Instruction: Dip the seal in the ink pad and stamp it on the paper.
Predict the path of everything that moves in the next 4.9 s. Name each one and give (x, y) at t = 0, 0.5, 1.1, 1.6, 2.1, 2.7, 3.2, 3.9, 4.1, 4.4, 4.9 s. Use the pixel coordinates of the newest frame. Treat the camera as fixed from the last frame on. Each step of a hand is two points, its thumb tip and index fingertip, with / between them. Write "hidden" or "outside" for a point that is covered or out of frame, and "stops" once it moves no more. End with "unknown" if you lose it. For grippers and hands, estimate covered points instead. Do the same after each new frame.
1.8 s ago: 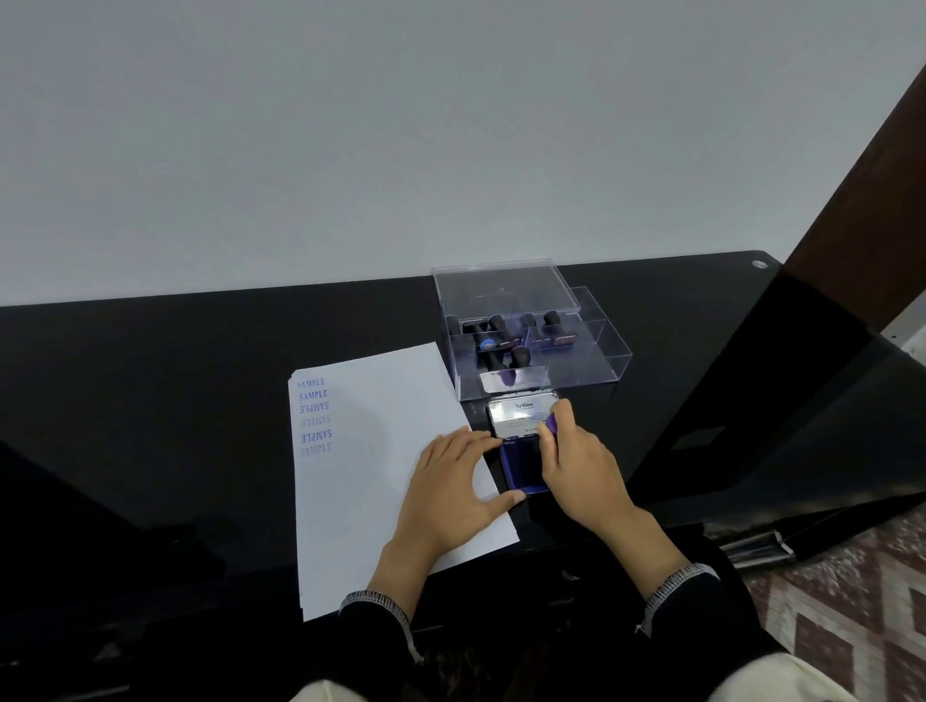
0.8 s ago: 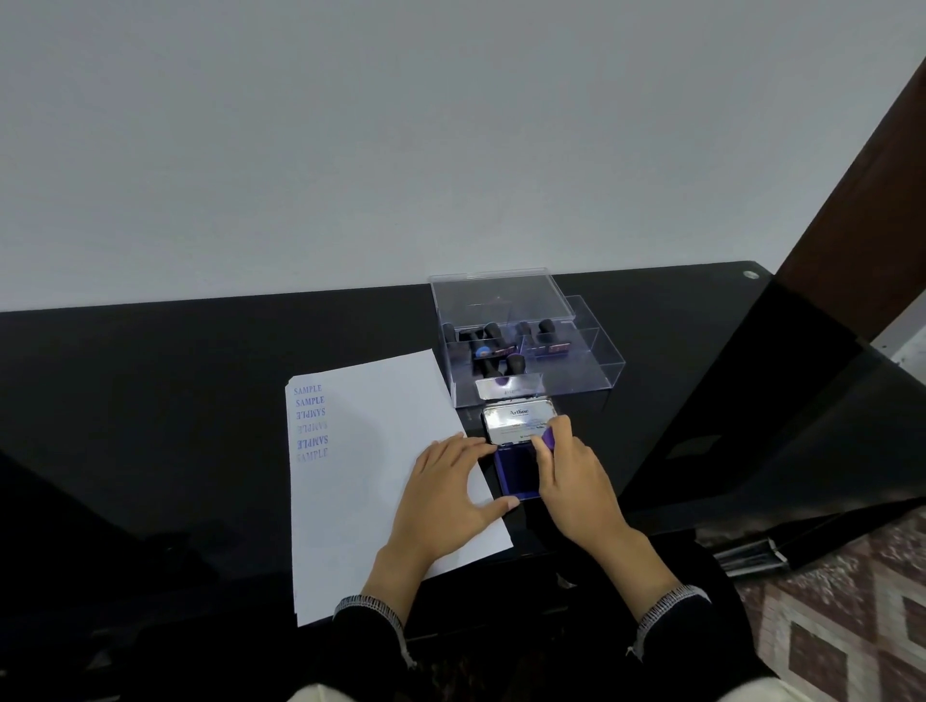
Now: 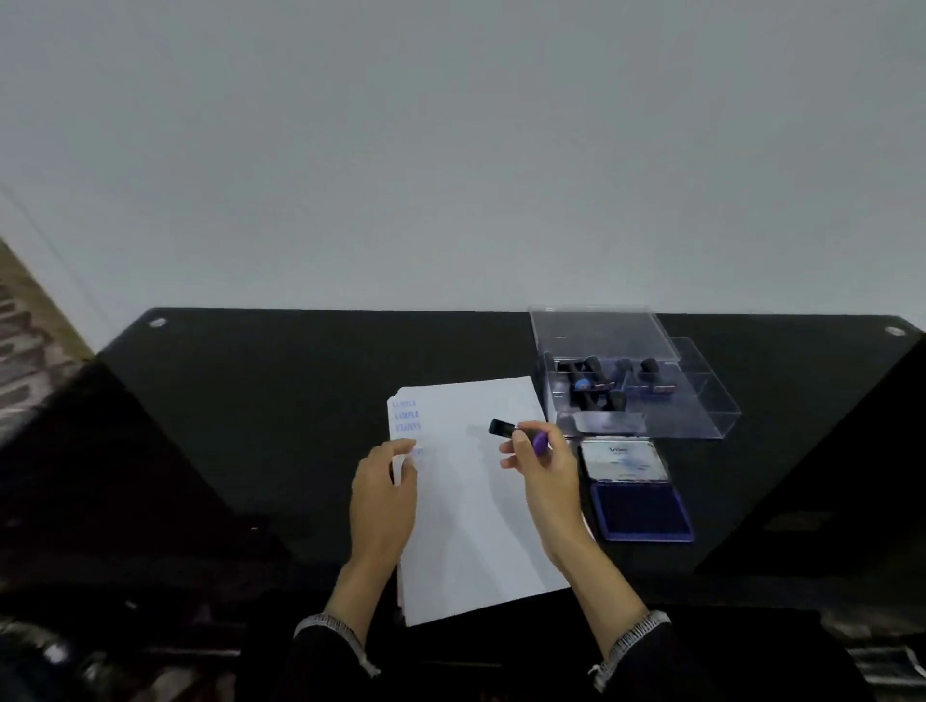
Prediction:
black rubber stamp with purple top: (524, 437) (493, 446) (420, 441) (411, 450) (411, 453) (410, 454) (411, 455) (410, 451) (411, 455) (409, 449) (414, 446)
left hand: (410, 458)/(417, 443) (401, 478)/(397, 445) (395, 479)/(392, 450) (396, 481)/(391, 450) stops
right hand: (518, 433)/(517, 428) (488, 438)/(488, 440) (403, 438)/(415, 427) (393, 450)/(407, 435) (392, 452)/(407, 441) (392, 457)/(408, 443) (392, 460)/(406, 444) (391, 449)/(407, 443) (393, 460)/(407, 443) (392, 446)/(405, 440) (399, 437)/(411, 438)

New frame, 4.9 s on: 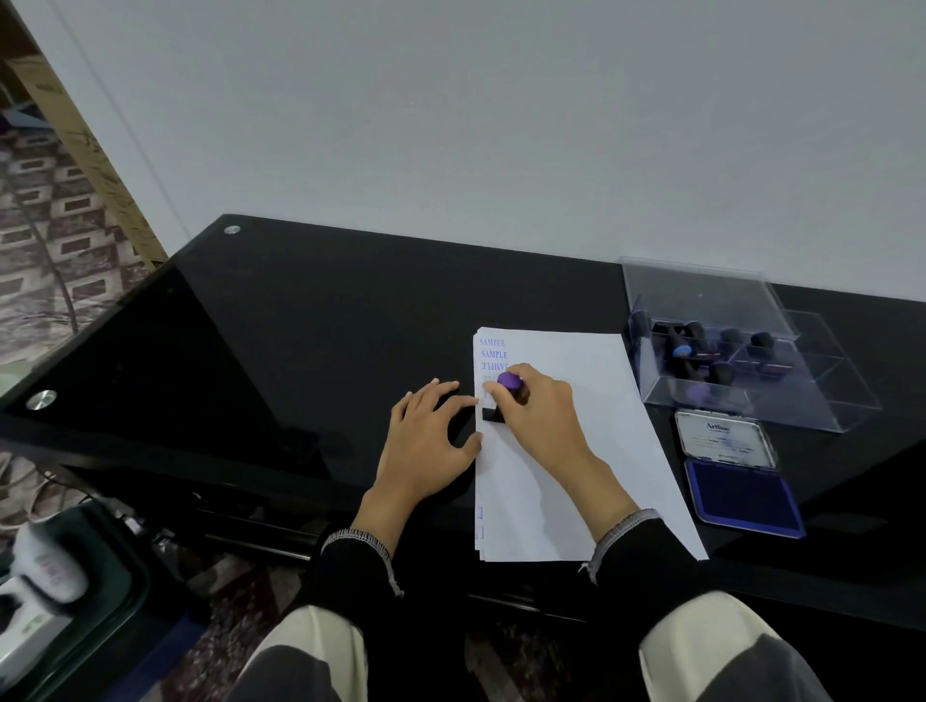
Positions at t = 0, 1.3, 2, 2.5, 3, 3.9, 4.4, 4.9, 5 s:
black rubber stamp with purple top: (505, 392) (734, 391) (827, 469) (794, 477) (779, 481) (784, 472) (781, 479) stops
left hand: (478, 430)/(475, 397) (561, 436)/(580, 418) (728, 524)/(700, 443) (725, 517)/(702, 442) stops
right hand: (490, 381)/(502, 383) (738, 378)/(728, 378) (806, 461)/(811, 467) (774, 468)/(783, 473) (765, 477)/(771, 479) (768, 463)/(780, 468) (769, 479)/(784, 474) stops

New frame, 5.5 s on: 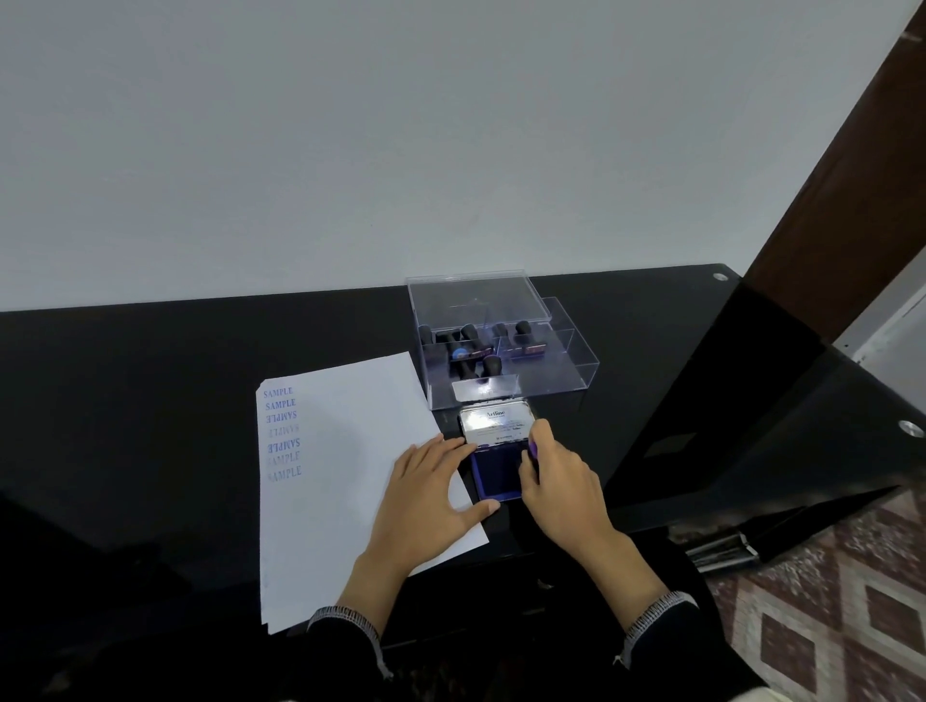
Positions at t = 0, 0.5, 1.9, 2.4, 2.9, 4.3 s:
black rubber stamp with purple top: (532, 450) (528, 440) (522, 443) (524, 442) (528, 441) (285, 459)
left hand: (497, 493)/(474, 432) (497, 492)/(474, 432) (497, 492)/(474, 434) (496, 494)/(474, 433) (498, 493)/(475, 433) (264, 502)/(253, 462)
right hand: (525, 454)/(530, 446) (520, 447)/(526, 437) (519, 445)/(518, 432) (519, 447)/(521, 435) (521, 447)/(526, 438) (267, 457)/(279, 442)

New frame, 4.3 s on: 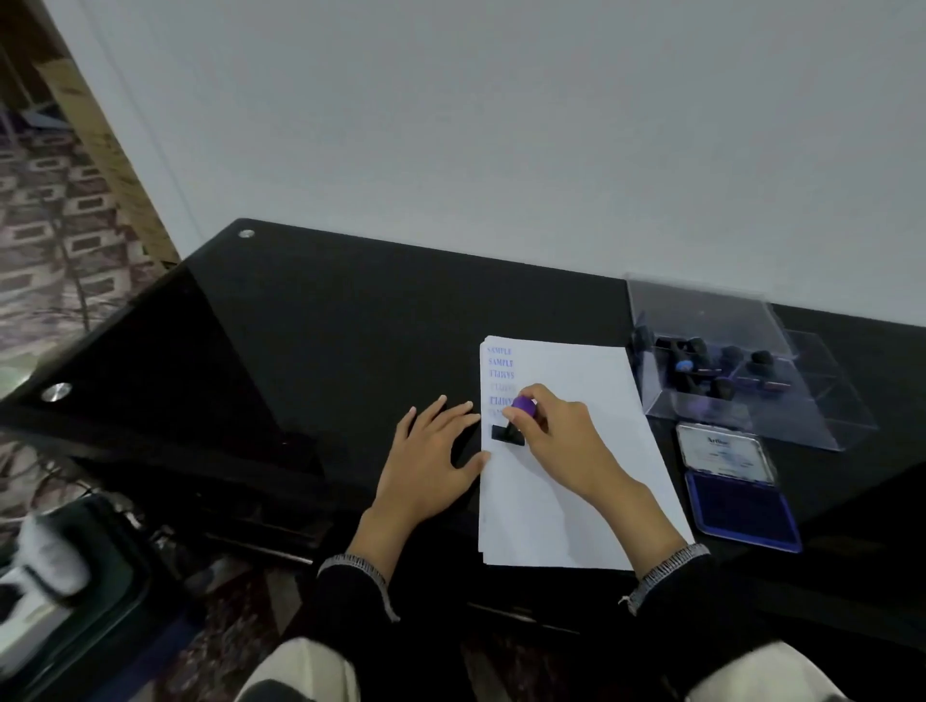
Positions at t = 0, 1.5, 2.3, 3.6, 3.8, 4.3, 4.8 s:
left hand: (490, 447)/(479, 408) (485, 450)/(485, 429) (486, 454)/(482, 420) (491, 469)/(477, 466) (485, 472)/(470, 452) (469, 396)/(480, 376) (478, 409)/(481, 381)
right hand: (506, 408)/(514, 398) (491, 419)/(502, 398) (491, 415)/(500, 397) (495, 417)/(503, 403) (494, 417)/(502, 401) (493, 420)/(501, 403) (493, 411)/(501, 396)

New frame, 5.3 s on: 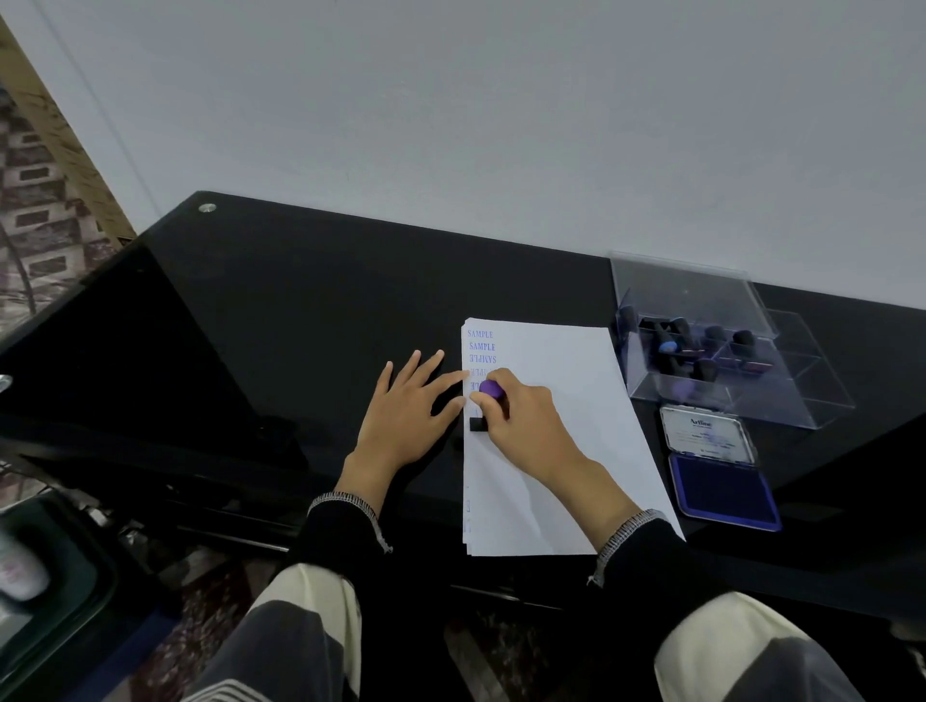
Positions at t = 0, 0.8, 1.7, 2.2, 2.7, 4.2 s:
black rubber stamp with purple top: (488, 400) (488, 408) (489, 407) (557, 391) (562, 400) (700, 351)
left hand: (460, 393)/(462, 365) (460, 393)/(462, 365) (461, 393)/(463, 367) (462, 393)/(464, 370) (465, 394)/(463, 370) (615, 423)/(607, 393)
right hand: (477, 392)/(483, 378) (474, 409)/(482, 388) (473, 408)/(479, 387) (581, 377)/(562, 389) (570, 382)/(565, 389) (686, 349)/(698, 338)

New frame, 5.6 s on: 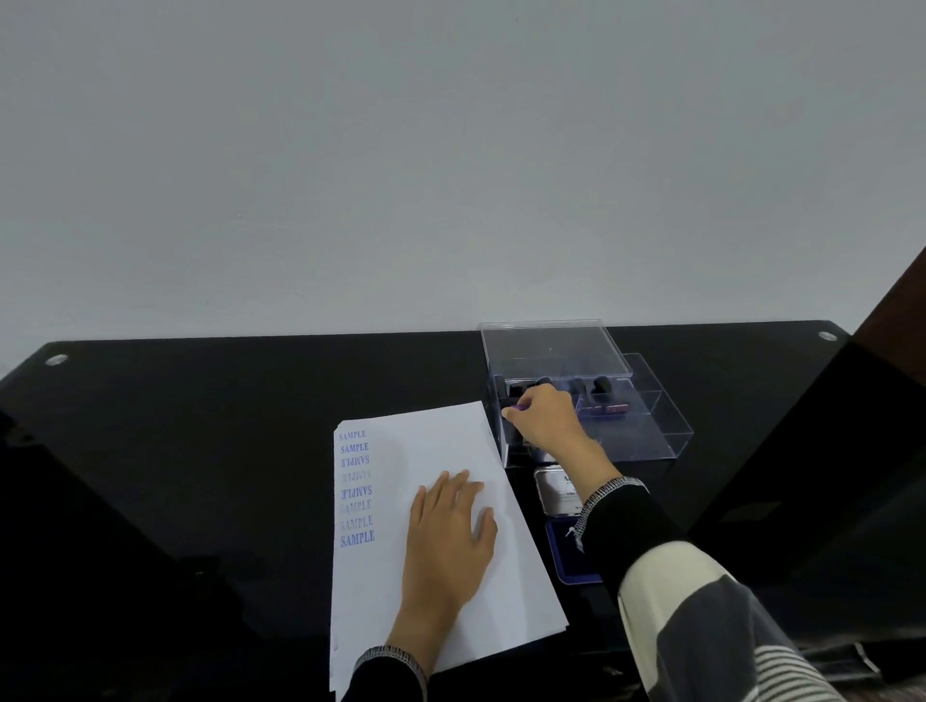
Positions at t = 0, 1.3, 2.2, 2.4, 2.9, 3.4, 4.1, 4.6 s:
black rubber stamp with purple top: (519, 411) (515, 430) stops
black rubber stamp with blue top: hidden hidden hidden (548, 355) (610, 416) (644, 493) (595, 501) (579, 509)
left hand: (485, 504)/(478, 471) (478, 488)/(478, 476) (498, 371)/(504, 363) (500, 371)/(508, 362) (552, 475)/(542, 436) (586, 581)/(541, 483) (558, 576)/(543, 509) (558, 572)/(543, 510)
right hand: (506, 408)/(517, 414) (539, 414)/(531, 413) (548, 380)/(558, 367) (544, 358)/(555, 365) (594, 422)/(610, 438) (631, 487)/(635, 503) (581, 496)/(591, 506) (571, 507)/(581, 512)

